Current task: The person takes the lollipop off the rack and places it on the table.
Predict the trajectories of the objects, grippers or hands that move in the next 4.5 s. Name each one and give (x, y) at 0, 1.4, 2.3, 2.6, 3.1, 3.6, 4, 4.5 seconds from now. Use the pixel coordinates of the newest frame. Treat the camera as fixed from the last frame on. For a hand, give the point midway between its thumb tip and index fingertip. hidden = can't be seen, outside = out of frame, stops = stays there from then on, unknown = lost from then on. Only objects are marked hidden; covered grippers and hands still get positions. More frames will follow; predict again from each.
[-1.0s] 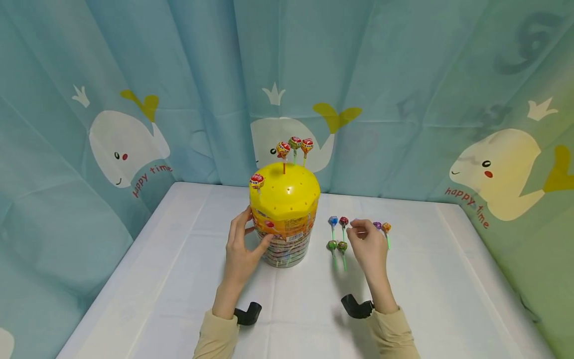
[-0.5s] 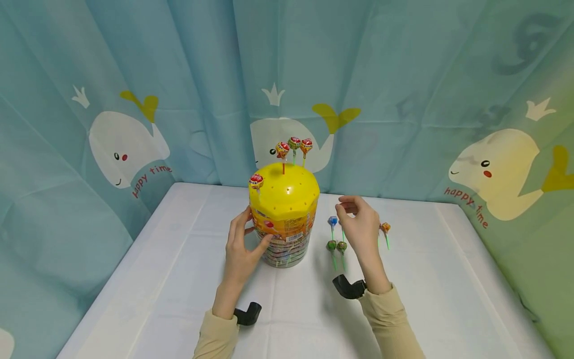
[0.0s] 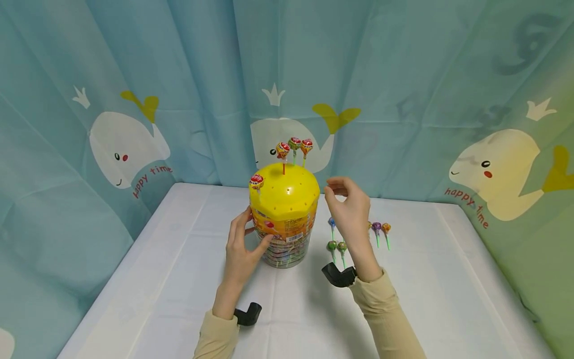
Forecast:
orange lollipop with red stick: (283, 151) (283, 150) (284, 145) (291, 146) (318, 166) (336, 194) (347, 210) (355, 222)
right hand: (327, 185) (283, 158) (283, 153) (290, 155) (316, 176) (334, 203) (346, 219) (354, 231)

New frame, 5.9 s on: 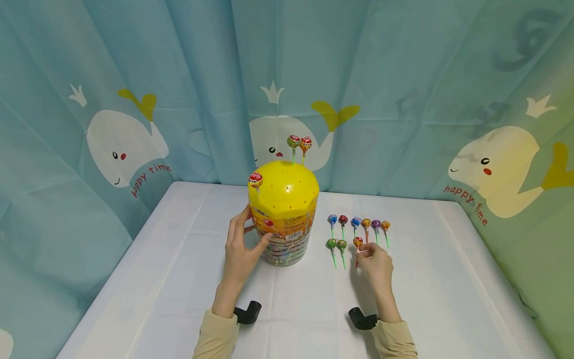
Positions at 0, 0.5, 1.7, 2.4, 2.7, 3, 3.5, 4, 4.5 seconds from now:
right hand: (360, 254) (358, 255) (359, 250) (348, 223) (341, 214) (333, 203) (315, 194) (294, 190) (269, 186)

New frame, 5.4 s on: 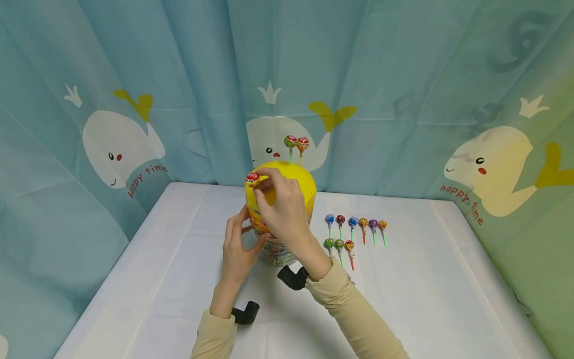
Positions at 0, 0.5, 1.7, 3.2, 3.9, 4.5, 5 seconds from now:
orange lollipop with yellow stick: (252, 181) (269, 172) (337, 197) (360, 236) (362, 248) stops
right hand: (254, 182) (270, 172) (338, 199) (363, 239) (368, 251) (368, 253) (369, 245)

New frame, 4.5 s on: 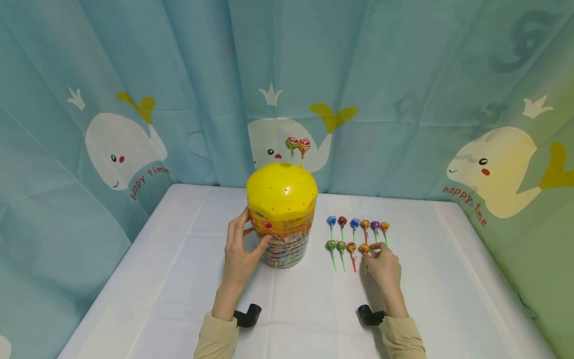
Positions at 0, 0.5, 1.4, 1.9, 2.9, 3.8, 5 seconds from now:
orange lollipop with yellow stick: (304, 146) (304, 146) (304, 146) (304, 146) (304, 146) (303, 146) (330, 152)
right hand: (370, 254) (371, 246) (360, 210) (344, 182) (314, 150) (302, 145) (327, 151)

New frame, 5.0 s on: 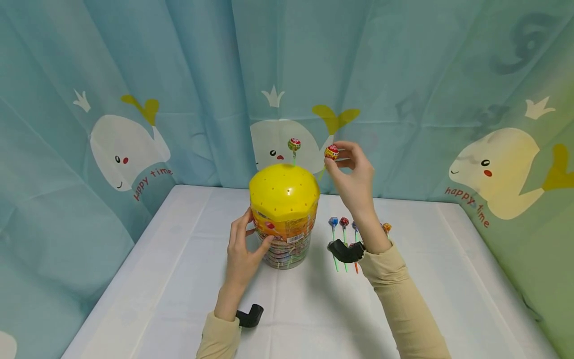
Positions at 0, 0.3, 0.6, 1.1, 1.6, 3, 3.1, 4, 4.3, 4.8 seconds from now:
orange lollipop with yellow stick: (332, 153) (342, 164) (352, 177) (363, 200) (371, 226) (381, 250) stops
right hand: (329, 152) (340, 163) (350, 176) (361, 199) (373, 225) (382, 252) (382, 252) (384, 257) (387, 253) (381, 235)

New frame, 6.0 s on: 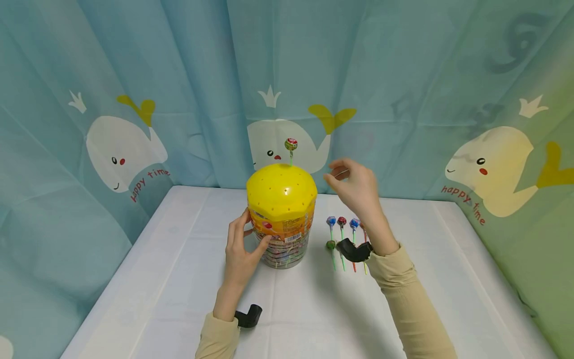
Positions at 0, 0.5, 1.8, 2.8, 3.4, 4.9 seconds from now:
green lollipop with green stick: (291, 145) (291, 145) (293, 142) (321, 154) (340, 178) (379, 229)
right hand: (327, 172) (305, 159) (294, 150) (322, 163) (340, 187) (380, 238)

